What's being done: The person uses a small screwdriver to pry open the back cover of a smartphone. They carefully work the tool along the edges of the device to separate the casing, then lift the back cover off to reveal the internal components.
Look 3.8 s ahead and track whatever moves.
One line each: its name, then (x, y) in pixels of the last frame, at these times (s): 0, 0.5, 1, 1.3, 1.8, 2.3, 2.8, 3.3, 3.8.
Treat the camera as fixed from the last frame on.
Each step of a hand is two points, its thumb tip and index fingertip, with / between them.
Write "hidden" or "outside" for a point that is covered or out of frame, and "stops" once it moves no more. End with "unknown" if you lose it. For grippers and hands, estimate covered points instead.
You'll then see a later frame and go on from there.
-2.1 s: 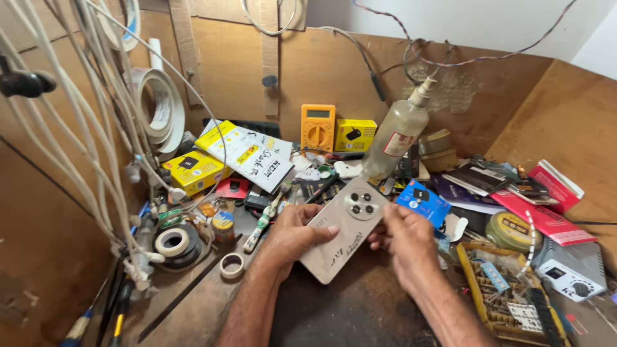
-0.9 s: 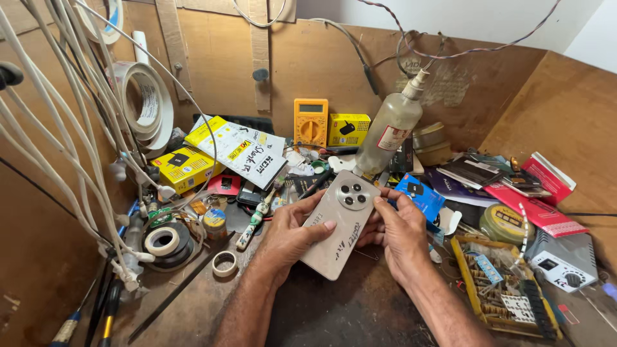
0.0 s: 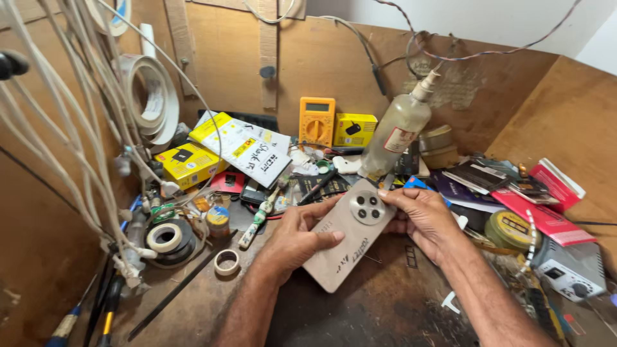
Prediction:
small thin metal pry tool: (381, 190) (384, 198) (387, 206) (366, 207) (323, 188) (361, 208) (387, 230) (314, 189) hidden
left hand: (341, 239)/(347, 200) (343, 242)/(344, 200) (311, 204)/(308, 177) (313, 206)/(314, 178) (314, 208)/(315, 181) (313, 209)/(313, 184) (311, 209)/(313, 185) (314, 212)/(316, 188) (334, 210)/(323, 184)
right hand: (386, 193)/(380, 197) (389, 191)/(381, 192) (394, 214)/(388, 214) (372, 216)/(368, 215) (325, 193)/(328, 202) (365, 219)/(369, 226) (392, 238)/(389, 243) (319, 195)/(325, 203) (345, 171)/(348, 183)

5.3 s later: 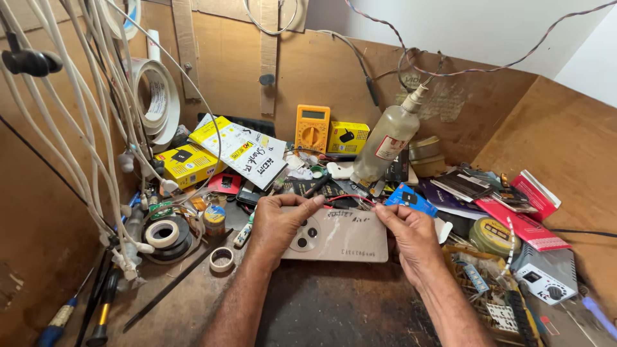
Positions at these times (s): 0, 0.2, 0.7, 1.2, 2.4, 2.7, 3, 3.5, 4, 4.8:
beige smartphone with round camera module: (335, 234) (336, 233) (313, 220) (315, 225) (323, 234) (323, 236) (322, 236) (314, 240) (317, 236) (328, 243)
small thin metal pry tool: (371, 203) (376, 205) (353, 221) (343, 216) hidden hidden (375, 207) (345, 220) (351, 222) (350, 224)
left hand: (322, 199)/(316, 210) (312, 191)/(311, 193) (290, 195)/(281, 177) (292, 198)/(284, 179) (299, 204)/(294, 187) (302, 204)/(289, 187) (300, 202)/(288, 191) (300, 199)/(289, 189) (309, 209)/(283, 180) (321, 218)/(293, 188)
right hand: (380, 209)/(374, 212) (383, 211)/(379, 215) (358, 226)/(354, 228) (347, 222)/(345, 225) (313, 180)/(317, 193) (316, 177)/(319, 187) (384, 203)/(381, 206) (347, 228)/(353, 229) (353, 235)/(358, 235) (351, 231)/(357, 232)

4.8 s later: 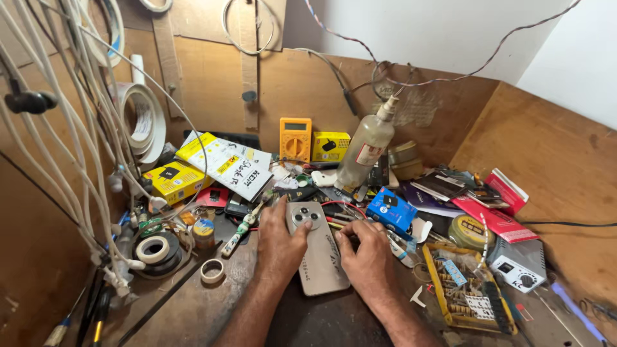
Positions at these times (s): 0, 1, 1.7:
beige smartphone with round camera module: (317, 248) (318, 246) (306, 220)
left hand: (309, 223)/(281, 196) (296, 219)/(273, 191) (291, 218)/(274, 184)

